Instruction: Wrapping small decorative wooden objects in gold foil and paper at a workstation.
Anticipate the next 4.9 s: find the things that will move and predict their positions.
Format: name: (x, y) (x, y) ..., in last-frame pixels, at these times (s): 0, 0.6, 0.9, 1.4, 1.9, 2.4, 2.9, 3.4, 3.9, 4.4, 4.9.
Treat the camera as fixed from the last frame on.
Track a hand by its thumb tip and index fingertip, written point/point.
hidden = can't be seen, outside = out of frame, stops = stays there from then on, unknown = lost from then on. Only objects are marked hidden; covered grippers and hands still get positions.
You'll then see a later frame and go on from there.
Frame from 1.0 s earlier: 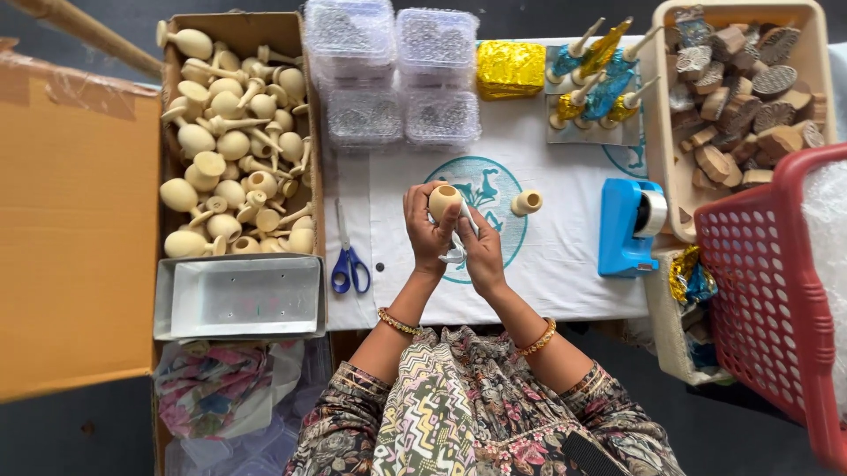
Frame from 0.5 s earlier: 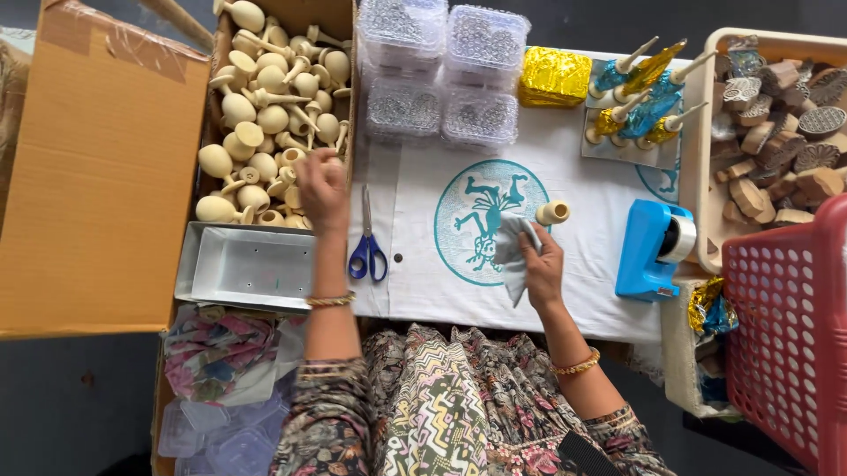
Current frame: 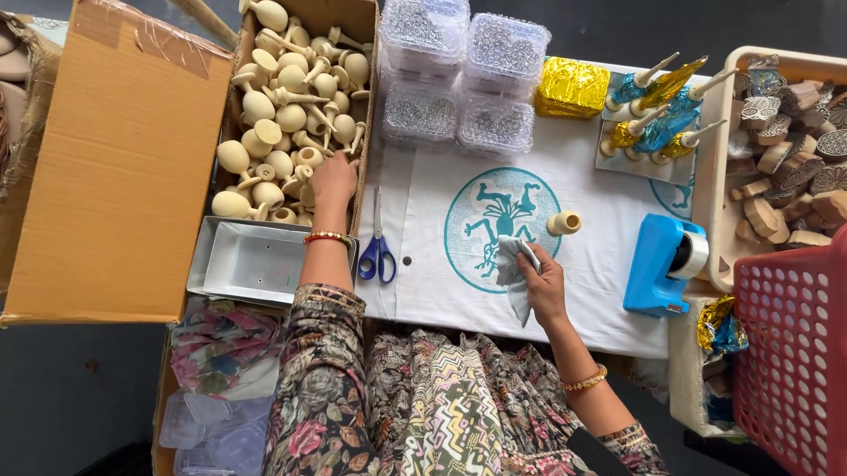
pale grey wiping cloth: (516, 271) (529, 256) (516, 261) (546, 239) (556, 251) (553, 248) (557, 236) (552, 248) (559, 284) (548, 250) (539, 253)
slender wooden stem with round base: hidden hidden (352, 127) (511, 206) (537, 243) (547, 230) (559, 222) (553, 216) (545, 247) (530, 244) (523, 248)
left hand: (357, 161)/(339, 161) (351, 134)/(347, 133) (352, 134)/(352, 134) (479, 205)/(490, 209) (519, 235)/(507, 255) (525, 234)/(522, 261) (533, 237)/(540, 247) (537, 245)/(523, 250) (545, 252)/(549, 244) (547, 247)/(534, 238) (533, 247)/(523, 239)
right hand: (518, 256)/(512, 246) (544, 243)/(537, 231) (532, 247)/(524, 235) (577, 230)/(563, 212) (595, 219)/(576, 234) (598, 206)/(572, 204) (602, 216)/(554, 207) (556, 223)/(542, 218) (532, 257)/(526, 259) (536, 256)/(540, 243) (532, 261)/(532, 247)

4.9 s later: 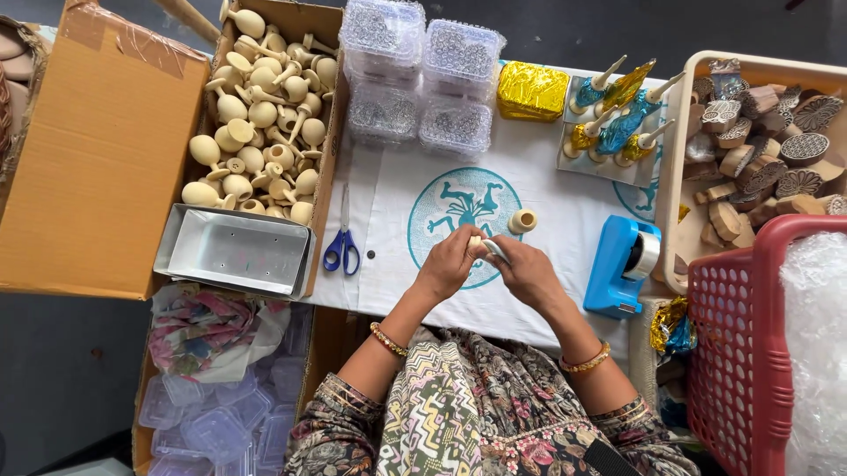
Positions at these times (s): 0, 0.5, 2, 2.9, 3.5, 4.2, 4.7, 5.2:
pale grey wiping cloth: (495, 250) (498, 252) (508, 254) (565, 232) stops
slender wooden stem with round base: (478, 245) (479, 245) (470, 248) (462, 215) (469, 214) (477, 218) stops
small hollow wooden vase: (523, 221) (523, 221) (523, 221) (507, 215) (494, 210) (503, 216) stops
left hand: (485, 243)/(479, 236) (489, 243)/(480, 244) (453, 219)/(452, 242) (469, 216)/(471, 209) (471, 217)/(473, 205) (417, 246)/(420, 234) (290, 265)/(283, 254) (323, 242)/(315, 228)
right hand: (486, 257)/(488, 244) (491, 258)/(492, 243) (514, 255)/(515, 246) (501, 228)/(502, 201) (492, 231)/(492, 186) (563, 253)/(563, 226) (548, 247)/(568, 214) (557, 258)/(577, 227)

